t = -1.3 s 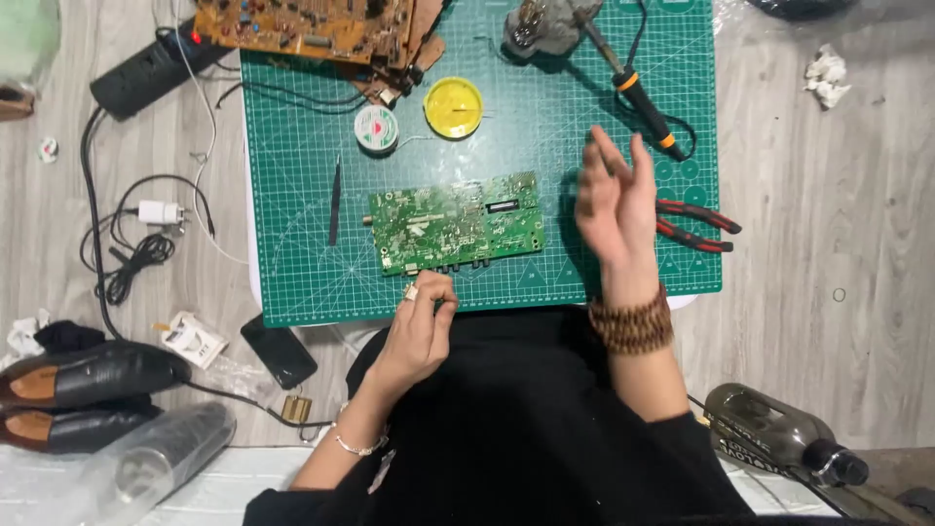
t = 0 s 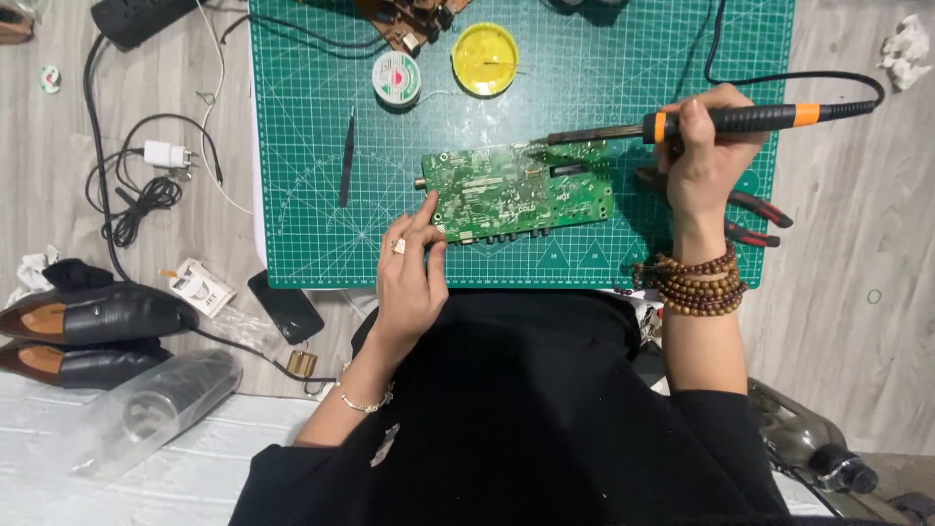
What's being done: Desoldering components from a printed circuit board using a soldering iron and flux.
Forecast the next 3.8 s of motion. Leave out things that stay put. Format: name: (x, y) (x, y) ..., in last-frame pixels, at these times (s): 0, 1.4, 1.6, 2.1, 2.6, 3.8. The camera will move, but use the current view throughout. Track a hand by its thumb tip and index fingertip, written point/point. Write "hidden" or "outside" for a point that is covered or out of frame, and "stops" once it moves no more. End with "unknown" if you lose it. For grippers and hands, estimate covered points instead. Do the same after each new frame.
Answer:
black and orange soldering iron: (694, 126) (666, 136) (665, 137) (672, 136) (667, 139) (659, 135)
right hand: (692, 101)/(681, 120) (651, 121)/(655, 128) (651, 121)/(655, 128) (661, 118)/(663, 126) (653, 122)/(657, 130) (649, 119)/(654, 128)

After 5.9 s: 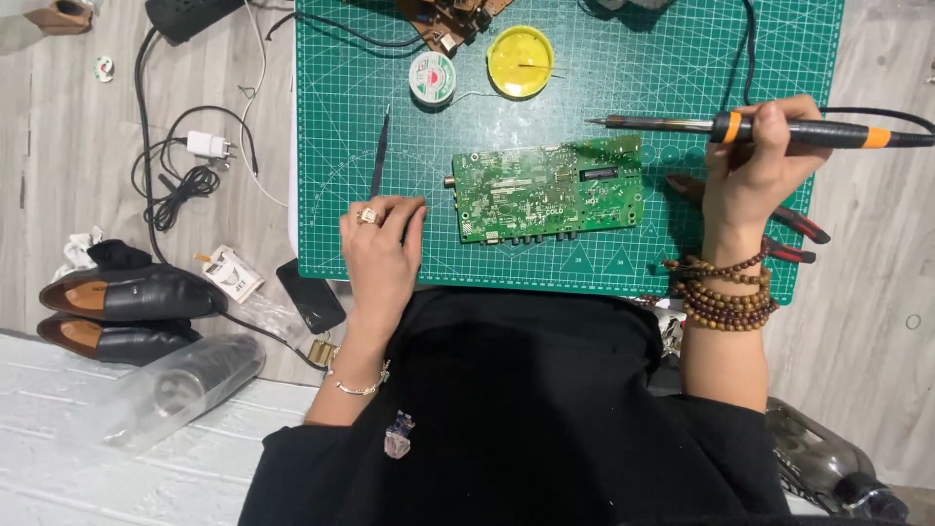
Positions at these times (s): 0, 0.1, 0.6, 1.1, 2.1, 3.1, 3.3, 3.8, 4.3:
black and orange soldering iron: (760, 130) (768, 130) (799, 123) (863, 113) (826, 131) (824, 128) (824, 126) (815, 122) (816, 127)
green circuit board: (546, 190) (546, 190) (557, 190) (568, 212) (553, 240) (553, 210) (553, 208) (552, 204) (559, 215)
left hand: (421, 210)/(421, 198) (419, 209)/(419, 187) (504, 236)/(476, 142) (501, 225)/(508, 200) (517, 275)/(503, 240) (529, 252)/(514, 217) (529, 250)/(515, 215) (528, 248)/(515, 211) (454, 161)/(411, 97)
right hand: (771, 106)/(760, 121) (782, 106)/(767, 122) (824, 103)/(798, 118) (910, 115)/(855, 132) (860, 112)/(842, 137) (856, 110)/(826, 130) (856, 107)/(828, 130) (843, 104)/(819, 122) (846, 110)/(816, 131)

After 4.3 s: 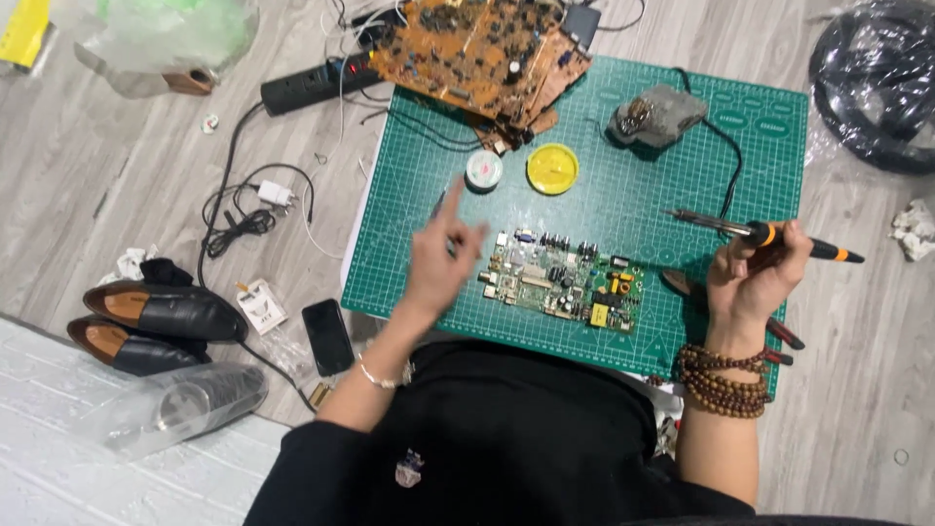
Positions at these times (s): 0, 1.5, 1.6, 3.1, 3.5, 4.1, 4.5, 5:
black and orange soldering iron: (774, 235) (762, 256) (763, 254) (752, 234) (798, 240) (772, 263) (764, 265) (753, 263)
flux-tipped wooden toothpick: (571, 170) (571, 170) (571, 170) (571, 170) (575, 157) (581, 135) (584, 123) (578, 128)
left hand: (484, 228)/(459, 176) (481, 209)/(486, 187) (487, 206)/(491, 191) (501, 193)/(501, 186) unknown
right hand: (796, 225)/(775, 238) (784, 248)/(765, 256) (788, 246)/(763, 253) (763, 221)/(746, 227) (833, 255)/(794, 236) (820, 281)/(799, 264) (810, 274)/(790, 262) (801, 268)/(778, 255)

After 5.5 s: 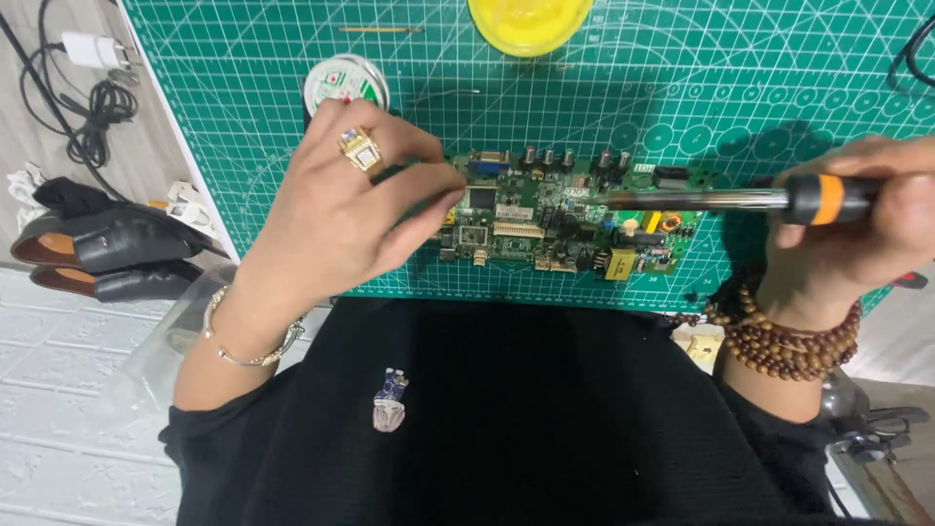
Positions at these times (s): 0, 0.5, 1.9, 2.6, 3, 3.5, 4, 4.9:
black and orange soldering iron: (847, 199) (755, 212) (747, 210) (744, 210) (749, 213) stops
flux-tipped wooden toothpick: (479, 187) (481, 190) (490, 191) (491, 190) (489, 190) (475, 161) (485, 29) (486, 16)
left hand: (463, 190)/(455, 176) (454, 195)/(449, 192) (461, 192)/(453, 203) (462, 193)/(453, 201) (461, 199)/(455, 205) (444, 174)/(443, 181) (455, 52)/(443, 50) (461, 45)/(450, 36)
right hand: (907, 189)/(848, 176) (770, 206)/(759, 179) (736, 202)/(729, 171) (732, 204)/(726, 172) (735, 205)/(727, 170) (730, 203)/(719, 175) (724, 211)/(714, 186) (737, 208)/(724, 182)

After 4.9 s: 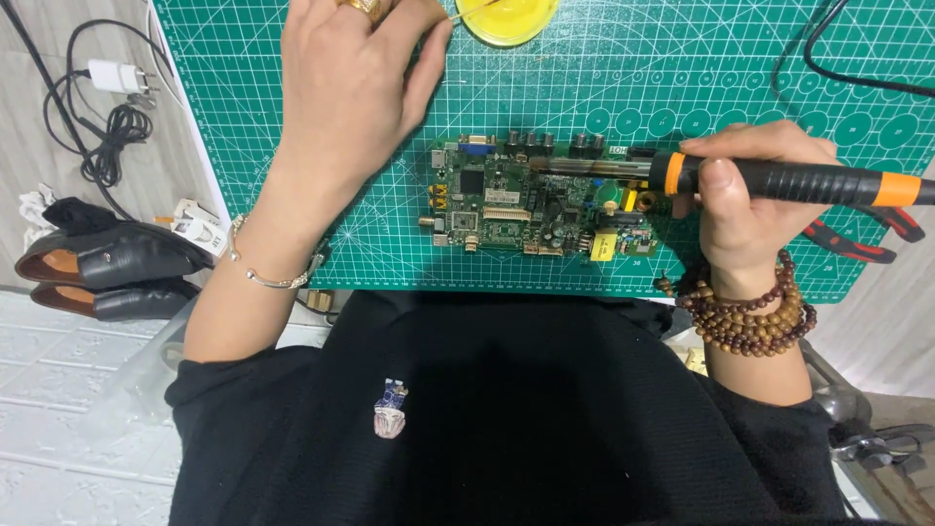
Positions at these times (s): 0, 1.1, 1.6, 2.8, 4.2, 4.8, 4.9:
black and orange soldering iron: (728, 177) (730, 173) (731, 169) (728, 177) (747, 164) (754, 167) (756, 167)
flux-tipped wooden toothpick: (473, 9) (485, 26) (483, 28) (484, 17) (486, 11) (497, 12) (497, 9)
left hand: (449, 17)/(439, 9) (448, 26)/(437, 29) (445, 29)/(432, 28) (444, 29)/(438, 35) (444, 27)/(439, 10) (464, 23)/(460, 11) (464, 22)/(462, 9)
right hand: (710, 166)/(698, 151) (713, 161)/(697, 146) (702, 154)/(693, 140) (703, 154)/(681, 147) (726, 144)/(712, 137) (734, 145)/(717, 137) (736, 147)/(718, 137)

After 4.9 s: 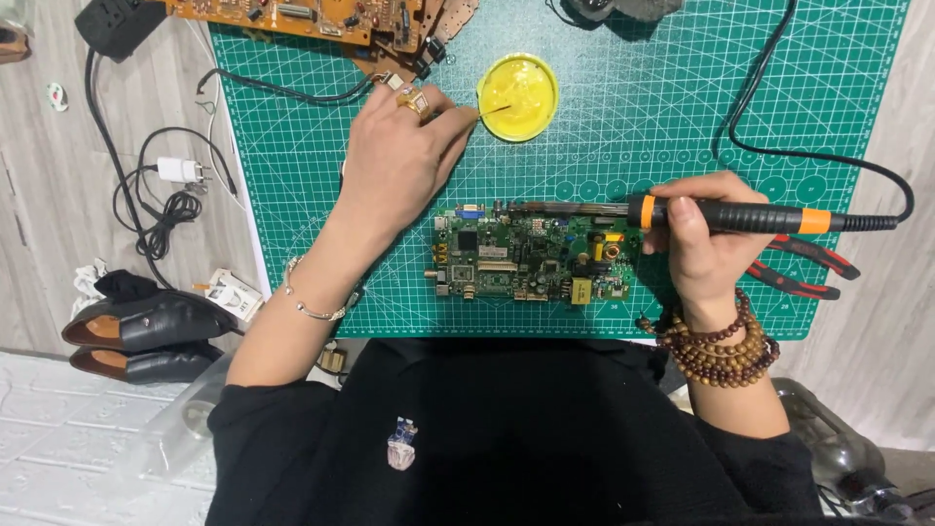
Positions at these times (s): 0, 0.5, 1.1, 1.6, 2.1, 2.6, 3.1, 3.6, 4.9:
black and orange soldering iron: (695, 213) (695, 214) (696, 213) (670, 216) (657, 217) (661, 220) (658, 219) (656, 213) (721, 191)
flux-tipped wooden toothpick: (494, 110) (495, 111) (471, 168) (472, 191) (473, 212) (476, 211) (481, 210) (473, 212) hidden
left hand: (471, 118)/(469, 110) (477, 123)/(476, 113) (453, 172)/(455, 165) (443, 208)/(452, 206) (446, 201)/(453, 206) stops
right hand: (677, 198)/(665, 193) (677, 198)/(668, 195) (693, 205)/(683, 198) (665, 206)/(661, 196) (651, 207)/(649, 197) (653, 211)/(651, 199) (645, 210)/(642, 199) (643, 205)/(642, 193) (731, 178)/(713, 176)

